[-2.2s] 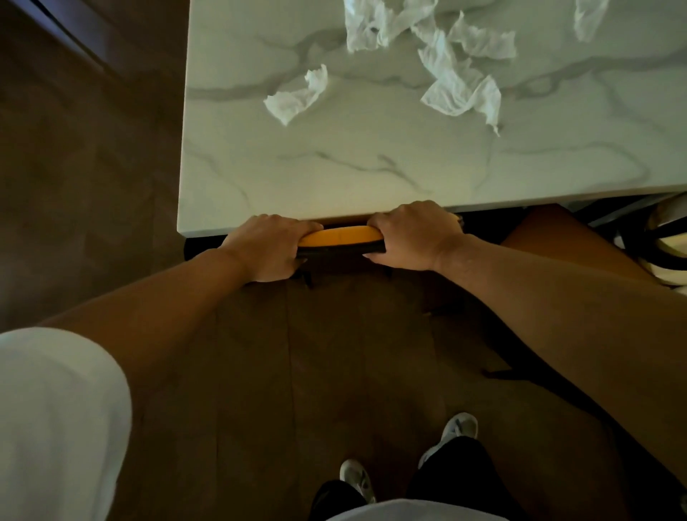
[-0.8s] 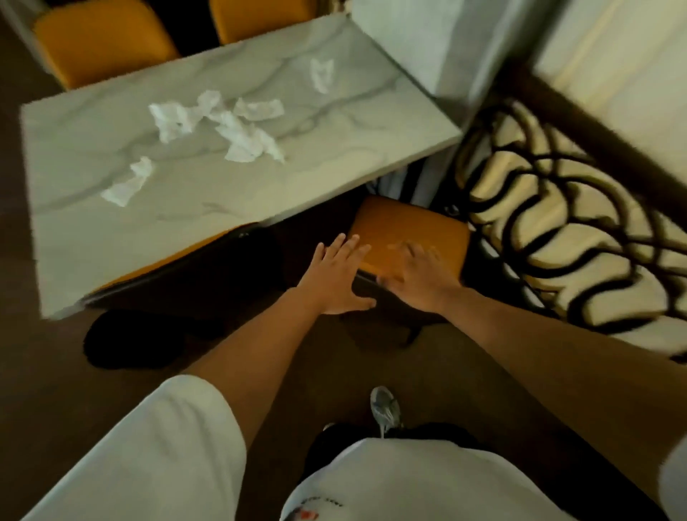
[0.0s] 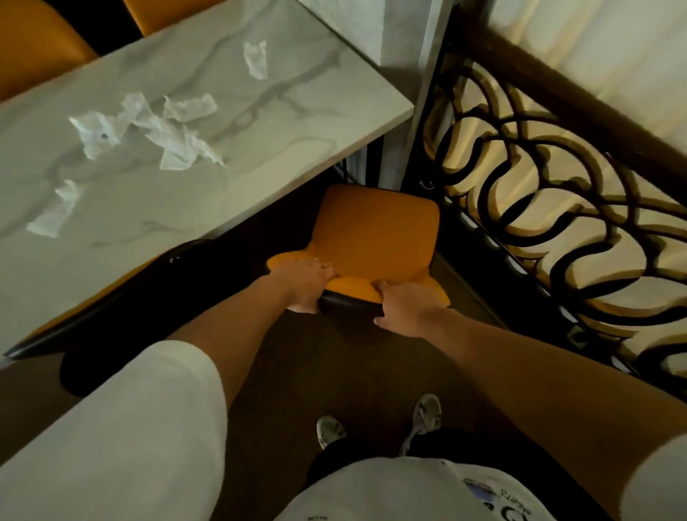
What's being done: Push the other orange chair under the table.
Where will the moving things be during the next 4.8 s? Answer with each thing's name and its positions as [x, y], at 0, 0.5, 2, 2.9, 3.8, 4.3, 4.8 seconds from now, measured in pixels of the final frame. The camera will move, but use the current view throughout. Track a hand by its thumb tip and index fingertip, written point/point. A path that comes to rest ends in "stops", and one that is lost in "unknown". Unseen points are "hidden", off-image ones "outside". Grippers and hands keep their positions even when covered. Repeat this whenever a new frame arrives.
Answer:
orange chair with black back: [367, 252] [363, 262] [348, 289] [340, 268] [332, 242] [329, 232] [326, 221]
left hand: [317, 306]/[339, 273] [312, 302]/[338, 276] [408, 380]/[391, 348] [383, 312]/[367, 281] [349, 244]/[335, 220] [334, 223]/[321, 200] [315, 196]/[304, 177]
right hand: [372, 317]/[377, 290] [374, 312]/[376, 298] [456, 343]/[446, 321] [429, 284]/[420, 270] [389, 220]/[378, 209] [373, 197]/[363, 189] [356, 173]/[345, 164]

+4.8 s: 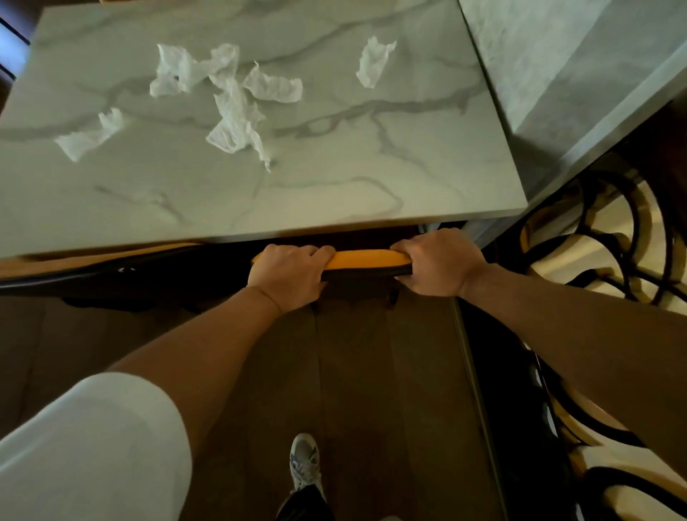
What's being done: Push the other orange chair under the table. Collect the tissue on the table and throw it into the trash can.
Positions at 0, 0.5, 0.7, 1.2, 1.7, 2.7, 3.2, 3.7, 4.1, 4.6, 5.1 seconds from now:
orange chair with black back: [363, 261] [368, 247] [369, 243] [369, 239] [370, 240] [337, 260] stops
left hand: [329, 271]/[330, 239] [334, 254]/[333, 226] [334, 251]/[332, 223] [336, 250]/[333, 223] [337, 251]/[333, 231] [156, 485]/[146, 434] outside outside outside outside outside
right hand: [393, 271]/[389, 249] [397, 253]/[394, 232] [396, 249]/[395, 229] [398, 246]/[397, 227] [397, 250]/[398, 228] [228, 430]/[247, 374] [28, 506]/[62, 446] outside outside outside outside

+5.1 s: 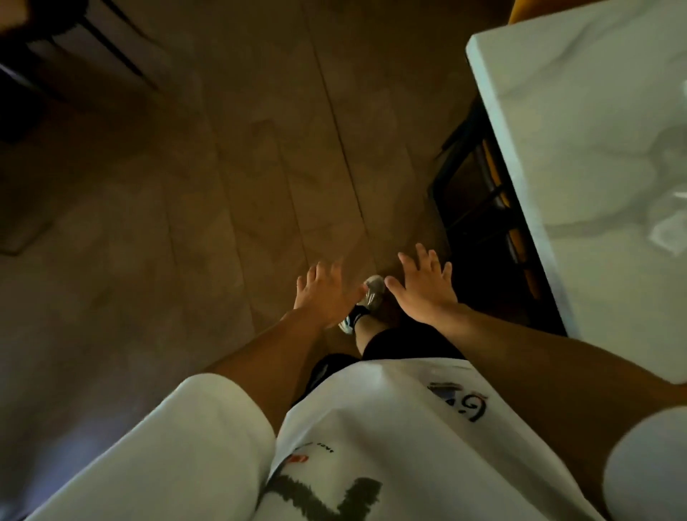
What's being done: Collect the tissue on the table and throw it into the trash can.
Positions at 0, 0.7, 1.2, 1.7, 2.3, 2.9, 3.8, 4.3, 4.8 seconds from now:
small crumpled white tissue: [670, 232] [670, 232] [670, 232] [670, 232] [667, 215] outside outside outside outside
left hand: [364, 282]/[338, 257] [480, 143]/[485, 118] [548, 102]/[574, 89] [619, 115]/[640, 110] outside outside outside outside outside
right hand: [389, 276]/[403, 253] [519, 175]/[544, 177] [581, 153]/[601, 162] [682, 186]/outside [681, 192]/[680, 193] outside outside outside outside

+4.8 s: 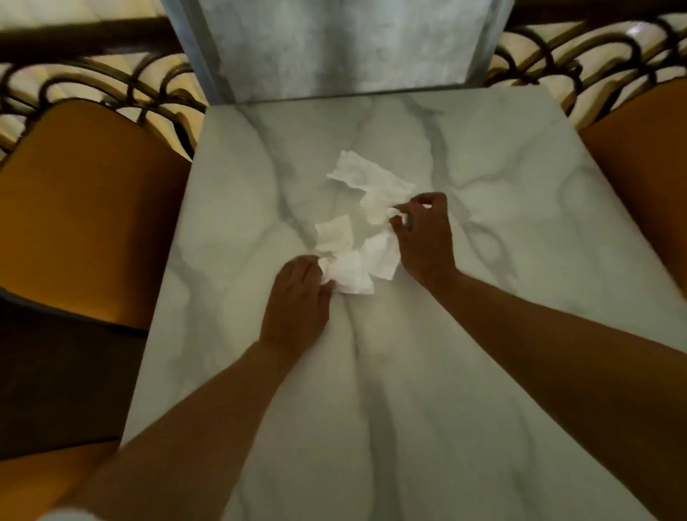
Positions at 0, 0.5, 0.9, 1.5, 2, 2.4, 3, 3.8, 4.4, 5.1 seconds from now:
small crumpled white tissue: [395, 228] [383, 217] [431, 336] outside outside outside outside outside outside outside
squarish crumpled white tissue: [346, 273] [346, 271] [346, 273] [393, 519] outside outside outside hidden outside outside
short crumpled white tissue: [335, 234] [329, 236] [323, 244] hidden hidden hidden hidden hidden hidden hidden
small crumpled white tissue: [368, 176] [369, 192] [421, 316] hidden hidden hidden hidden hidden hidden hidden
left hand: [325, 282]/[317, 270] [328, 280]/[319, 272] [323, 283]/[315, 284] outside outside outside outside outside outside outside
right hand: [398, 219]/[397, 214] [386, 223]/[381, 217] [424, 359]/[425, 337] outside/[482, 506] outside outside outside outside outside outside

